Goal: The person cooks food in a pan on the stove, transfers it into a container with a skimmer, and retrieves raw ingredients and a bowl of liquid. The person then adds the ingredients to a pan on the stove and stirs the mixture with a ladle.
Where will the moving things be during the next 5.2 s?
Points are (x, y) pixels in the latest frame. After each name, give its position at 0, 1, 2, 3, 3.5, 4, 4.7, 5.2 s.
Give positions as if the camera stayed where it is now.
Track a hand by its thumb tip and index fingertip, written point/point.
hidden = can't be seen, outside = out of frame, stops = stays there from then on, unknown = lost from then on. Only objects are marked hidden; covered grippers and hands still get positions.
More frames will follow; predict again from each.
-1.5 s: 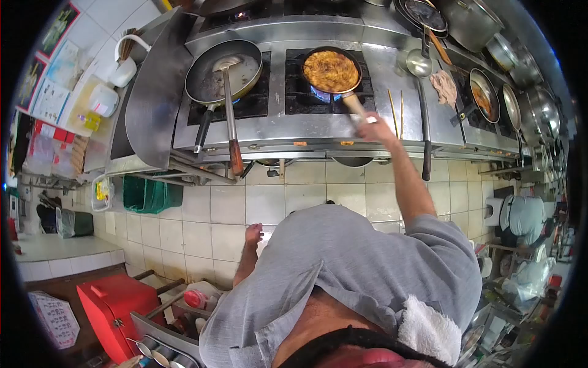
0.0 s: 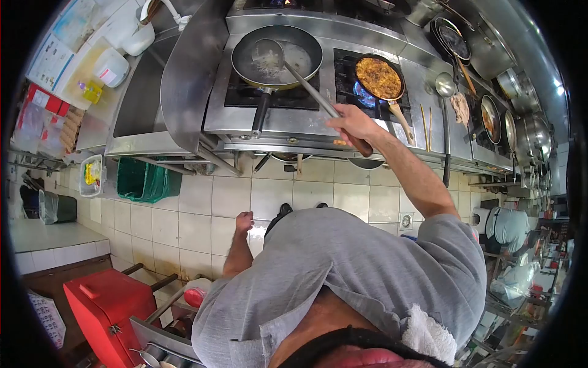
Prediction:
small frying pan with wooden handle: (379, 79) (379, 79) (379, 79) (379, 79) (379, 79) (379, 79) (379, 79) (391, 82)
metal ladle with brown wooden handle: (310, 90) (318, 87) (313, 89) (311, 96) (310, 92) (311, 92) (317, 90) (295, 97)
round golden-brown omelette: (379, 78) (379, 78) (379, 78) (379, 78) (379, 78) (379, 78) (379, 78) (390, 81)
right hand: (331, 124)/(337, 125) (331, 99)/(338, 105) (312, 104)/(322, 110) (304, 112)/(309, 116) (306, 112)/(319, 119) (307, 109)/(315, 116) (324, 123)/(327, 110) (392, 115)/(400, 107)

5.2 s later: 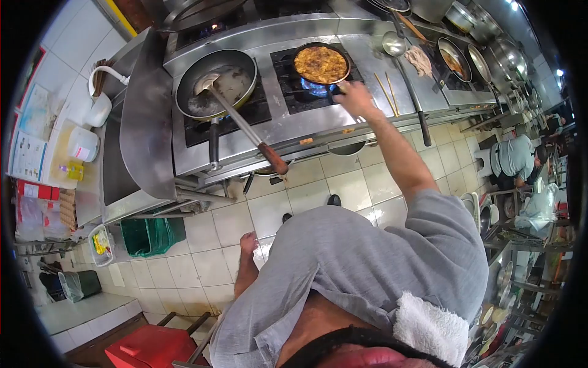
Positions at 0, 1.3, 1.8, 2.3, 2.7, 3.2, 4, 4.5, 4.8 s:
small frying pan with wooden handle: (322, 65) (350, 65) (349, 65) (341, 65) (346, 60) (336, 62) (336, 64) (350, 62) (331, 63)
round golden-brown omelette: (321, 64) (349, 64) (348, 64) (340, 64) (345, 58) (335, 61) (335, 62) (349, 61) (329, 62)
left hand: (253, 231)/(256, 234) (294, 220)/(292, 223) (290, 220)/(287, 221) (287, 216)/(285, 218) stops
right hand: (337, 97)/(344, 85) (345, 119)/(346, 117) (344, 118)/(345, 118) (350, 117)/(348, 113) (345, 115)/(346, 112) (370, 104)/(369, 104) (364, 108)/(363, 106) (343, 114)/(346, 111) (375, 99)/(374, 95)

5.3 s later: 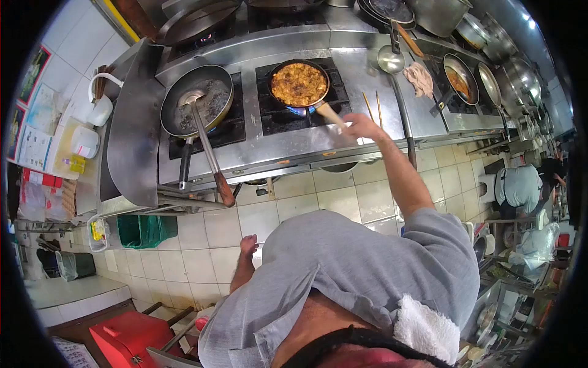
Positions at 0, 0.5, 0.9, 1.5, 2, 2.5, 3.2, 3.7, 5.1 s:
left hand: (255, 234)/(257, 238) (259, 233)/(259, 236) (274, 199)/(269, 190) (275, 173)/(264, 150) unknown
right hand: (343, 129)/(342, 121) (306, 141)/(315, 141) (308, 146)/(315, 145) (293, 157)/(295, 155) (315, 152)/(316, 146) (334, 139)/(335, 133) (297, 148)/(299, 148) (285, 151)/(289, 149) (309, 139)/(318, 139)

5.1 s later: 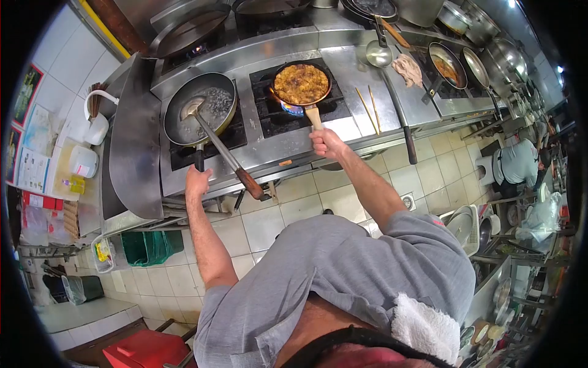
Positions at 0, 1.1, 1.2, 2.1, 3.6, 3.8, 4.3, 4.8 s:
small frying pan with wooden handle: (301, 86) (302, 50) (299, 75) (299, 85) (294, 94) (292, 89) (287, 92) (287, 91)
round golden-brown omelette: (300, 84) (301, 49) (299, 74) (297, 84) (293, 93) (291, 87) (286, 91) (285, 90)
right hand: (311, 136)/(319, 135) (304, 96)/(317, 98) (305, 121)/(315, 121) (342, 126)/(341, 123) (304, 153)/(305, 149) (331, 137)/(333, 136) (309, 144)/(311, 143) (305, 144)/(307, 147)

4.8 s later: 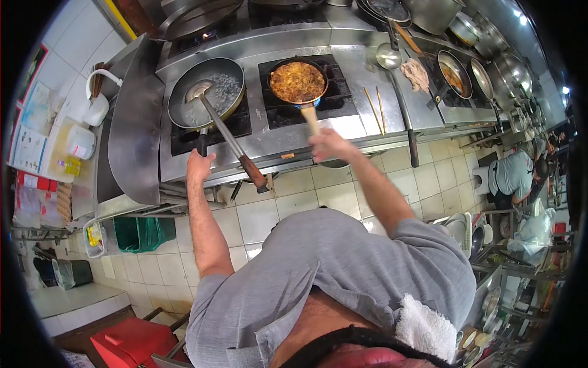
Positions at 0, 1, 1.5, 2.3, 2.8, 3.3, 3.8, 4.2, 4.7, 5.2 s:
small frying pan with wooden handle: (299, 84) (305, 86) (305, 83) (305, 85) (305, 81) (304, 80) (303, 84) (302, 83) (313, 54) (312, 15)
round golden-brown omelette: (297, 82) (304, 84) (304, 82) (305, 84) (303, 80) (304, 80) (302, 83) (302, 82) (313, 53) (312, 7)
right hand: (313, 138)/(314, 141) (300, 143)/(300, 141) (318, 137)/(321, 132) (309, 145)/(312, 139) (345, 120)/(347, 118) (338, 130)/(338, 126) (316, 141)/(319, 140) (313, 137)/(314, 136) (330, 120)/(337, 119) (321, 72)/(335, 76)

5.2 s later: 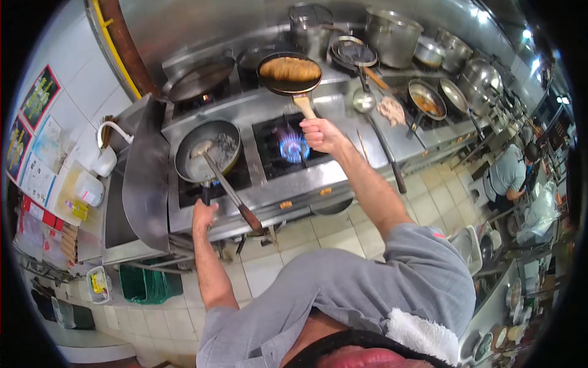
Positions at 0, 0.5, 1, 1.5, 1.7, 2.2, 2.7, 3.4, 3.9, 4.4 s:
small frying pan with wooden handle: (290, 76) (295, 137) (300, 133) (297, 132) (297, 135) (296, 135) (296, 133) (296, 92) (290, 100) (293, 139)
round golden-brown omelette: (289, 70) (294, 137) (298, 131) (296, 131) (296, 135) (295, 133) (295, 132) (294, 90) (289, 98) (291, 138)
right hand: (303, 123)/(315, 125) (318, 173)/(320, 174) (331, 171)/(331, 166) (322, 177)/(323, 175) (316, 183)/(317, 181) (343, 164)/(346, 156) (336, 169)/(334, 162) (325, 147)/(329, 143) (297, 140)/(307, 141) (339, 161)/(339, 159)

